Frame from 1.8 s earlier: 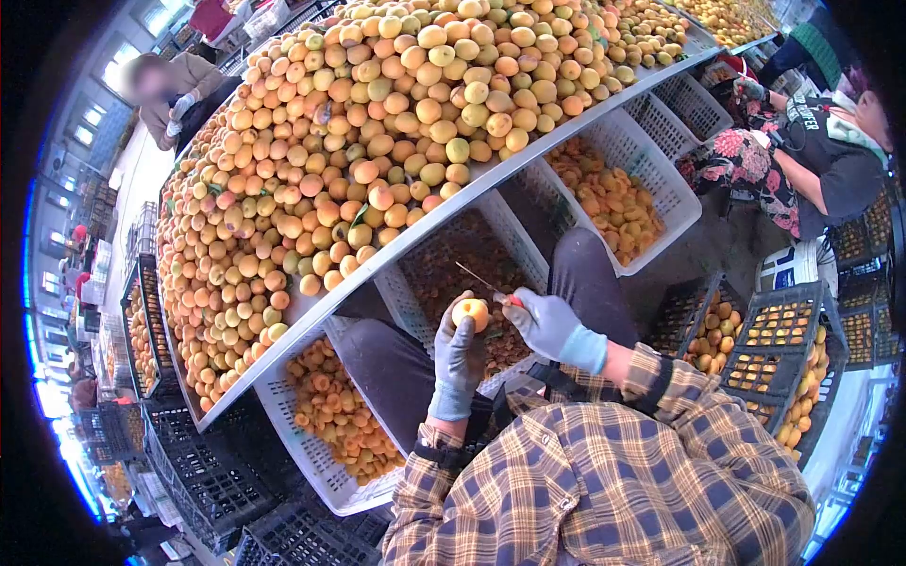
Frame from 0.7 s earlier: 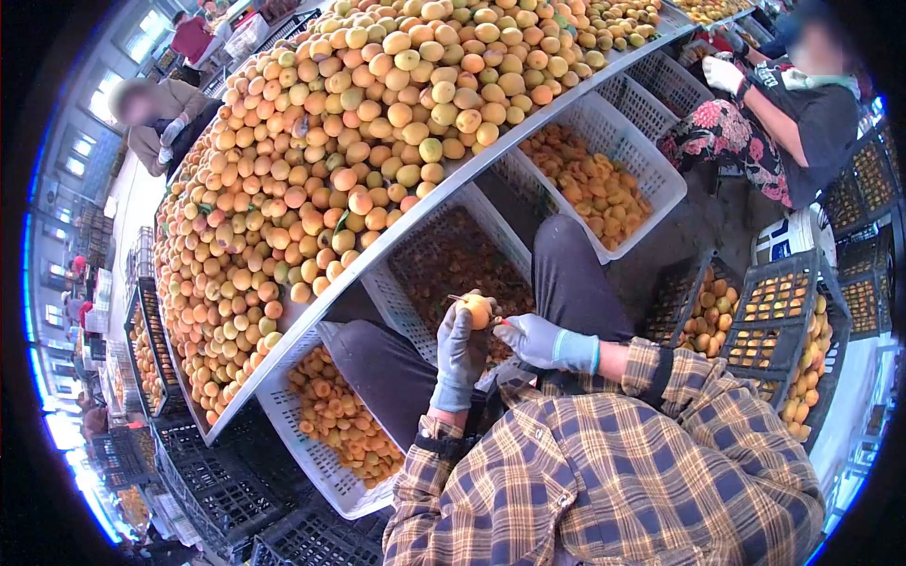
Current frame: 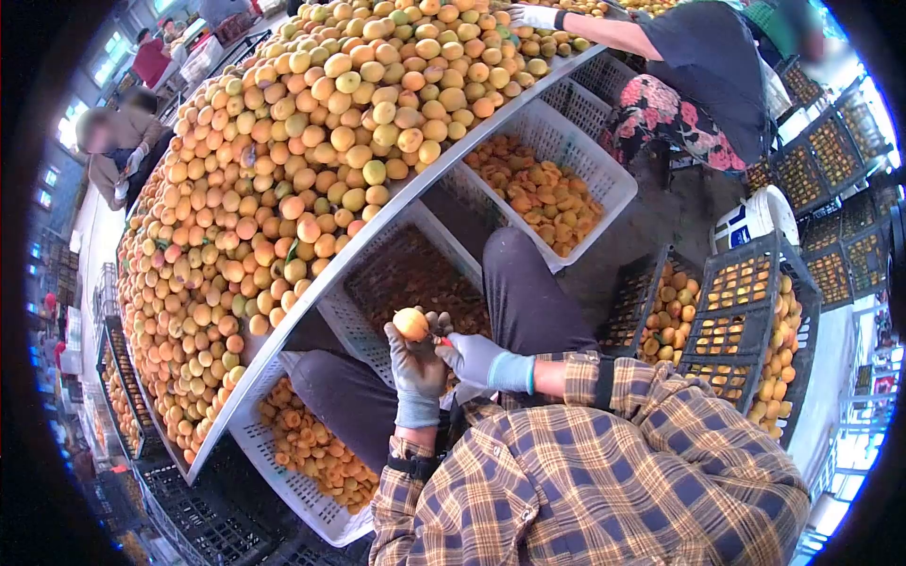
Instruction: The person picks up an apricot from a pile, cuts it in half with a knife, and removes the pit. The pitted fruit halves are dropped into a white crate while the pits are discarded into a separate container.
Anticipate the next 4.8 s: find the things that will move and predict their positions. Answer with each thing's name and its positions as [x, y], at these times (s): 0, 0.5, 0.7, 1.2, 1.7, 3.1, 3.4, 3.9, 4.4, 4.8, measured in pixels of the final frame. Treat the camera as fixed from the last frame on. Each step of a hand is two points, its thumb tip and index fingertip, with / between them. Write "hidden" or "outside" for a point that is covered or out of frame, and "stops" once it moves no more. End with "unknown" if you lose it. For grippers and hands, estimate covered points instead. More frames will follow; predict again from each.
red-handled curved knife: [436, 338] [436, 323] [440, 333] [442, 346] [424, 314] [420, 253] [450, 265] [429, 277] [437, 348] [428, 308]
apricot: [411, 324] [418, 322] [412, 325] [413, 330] [425, 329] [417, 347] [445, 346] [432, 340] [420, 334] hidden
left hand: [386, 326]/[414, 312] [400, 322]/[426, 314] [396, 324]/[410, 310] [387, 330]/[425, 320] [398, 325]/[433, 312] [391, 332]/[417, 324] [411, 336]/[441, 324] [421, 334]/[443, 326] [393, 324]/[418, 314] [285, 362]/[266, 353]
right hand: [436, 350]/[444, 349] [440, 337]/[450, 338] [441, 344]/[452, 350] [441, 356]/[454, 353] [436, 343]/[435, 304] [403, 278]/[388, 284] [423, 285]/[423, 301] [407, 310]/[412, 321] [440, 361]/[431, 339] [439, 330]/[439, 315]

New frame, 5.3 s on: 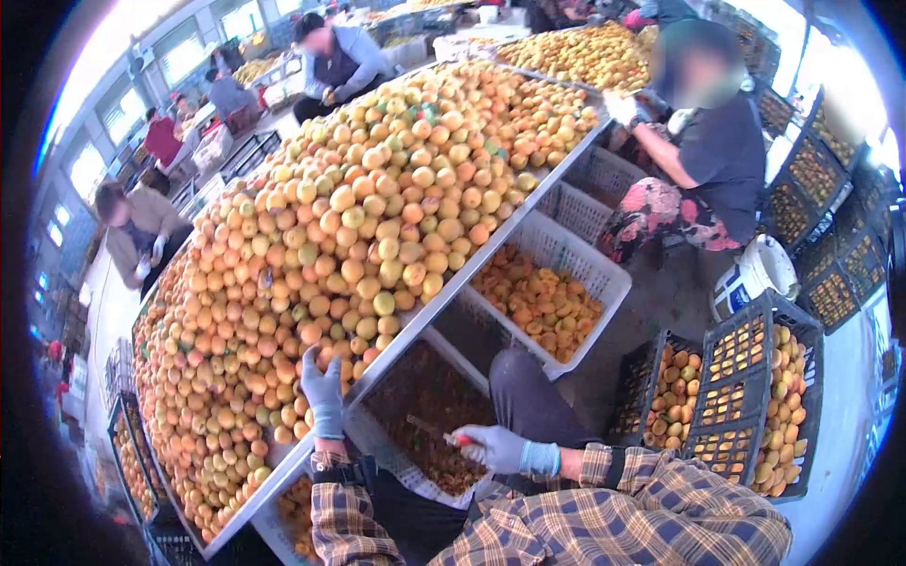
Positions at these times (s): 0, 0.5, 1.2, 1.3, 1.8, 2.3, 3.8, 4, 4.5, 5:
red-handled curved knife: [443, 434] [456, 441] [444, 430] [446, 427] [460, 431] [444, 437] [439, 447] [443, 443] [450, 447] [448, 452]
apricot: [326, 358] [423, 435] [434, 448] [436, 450] [422, 446] [434, 447] [419, 446] [422, 444] [427, 442] [418, 439]
left hand: [336, 358]/[316, 344] [418, 444]/[414, 415] [433, 458]/[432, 426] [438, 459]/[437, 427] [416, 456]/[416, 426] [435, 459]/[431, 429] [410, 452]/[415, 430] [418, 446]/[421, 433] [417, 445]/[432, 432] [400, 442]/[421, 427]
right hand: [461, 449]/[454, 440] [460, 451]/[463, 457] [444, 450]/[441, 431] [445, 451]/[440, 432] [457, 451]/[459, 449] [451, 455]/[459, 451] [441, 462]/[456, 458] [443, 456]/[459, 456] [450, 458]/[462, 458] [453, 466]/[462, 461]

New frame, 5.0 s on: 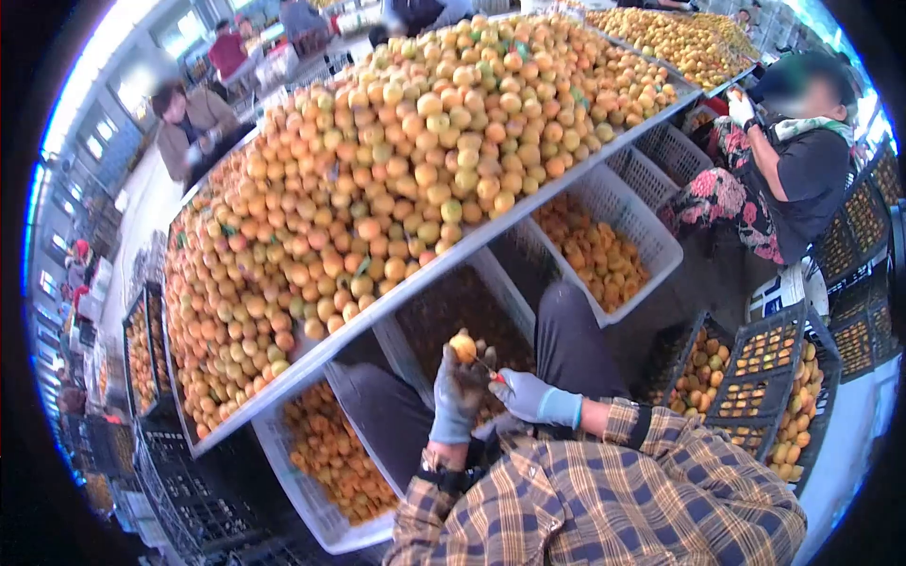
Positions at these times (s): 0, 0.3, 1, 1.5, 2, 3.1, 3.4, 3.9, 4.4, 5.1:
red-handled curved knife: [487, 369] [491, 360] [486, 361] [483, 369] [478, 361] [440, 335] [519, 305] [515, 301] [480, 351] [472, 366]
apricot: [462, 348] [478, 352] [477, 353] [470, 358] [491, 367] [493, 371] [493, 372] [491, 382] [472, 363] hidden
left hand: [443, 348]/[467, 336] [464, 348]/[478, 338] [463, 348]/[485, 345] [450, 353]/[488, 353] [476, 351]/[499, 351] [469, 363]/[481, 352] [470, 359]/[500, 357] [464, 360]/[491, 364] [448, 348]/[481, 344] [335, 326]/[328, 316]
right hand: [490, 384]/[497, 383] [490, 374]/[498, 377] [490, 372]/[497, 376] [483, 380]/[493, 378] [492, 383]/[485, 349] [457, 344]/[432, 333] [495, 318]/[480, 327] [501, 311]/[490, 333] [476, 369]/[475, 351] [483, 378]/[483, 371]

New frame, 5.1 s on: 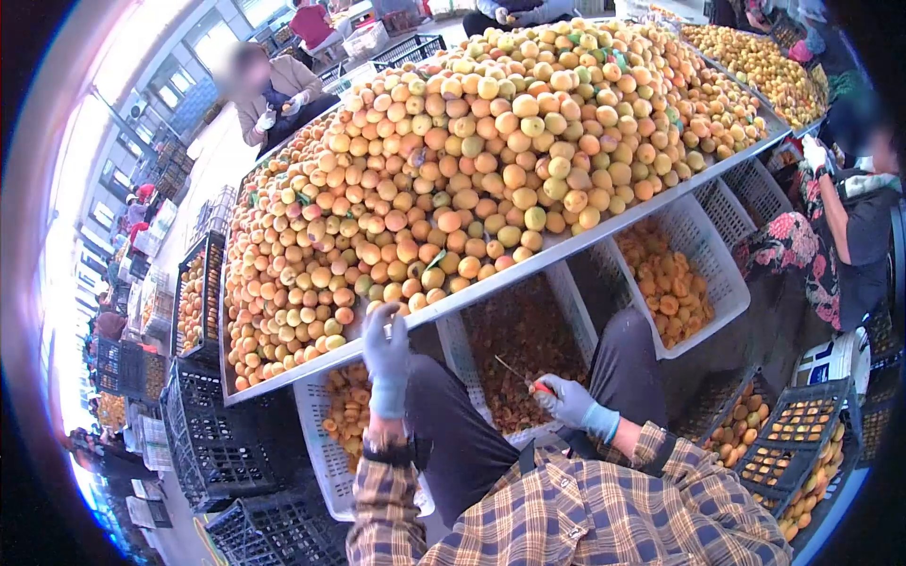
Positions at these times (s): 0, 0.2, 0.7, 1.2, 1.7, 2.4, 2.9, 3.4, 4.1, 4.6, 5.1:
red-handled curved knife: [527, 379] [530, 368] [560, 340] [559, 388] [550, 371] [528, 360] [545, 379] stops
apricot: hidden [444, 222] [492, 292] [528, 369] [536, 376] [524, 370] stops
left hand: [400, 317]/[395, 306] [445, 233]/[431, 213] [481, 297]/[485, 272] [507, 364]/[536, 352] [526, 381]/[542, 357] [521, 372]/[527, 362] [507, 367]/[530, 353] [521, 367]/[535, 352] [508, 359]/[535, 359] [517, 358]/[534, 359] [519, 360]/[533, 363]
right hand: [535, 394]/[536, 385] [537, 387]/[535, 383] [563, 358]/[553, 355] [564, 397]/[561, 404] [556, 391]/[554, 392] [540, 375]/[549, 373] [547, 395]/[549, 398] [544, 387]/[550, 389] stops

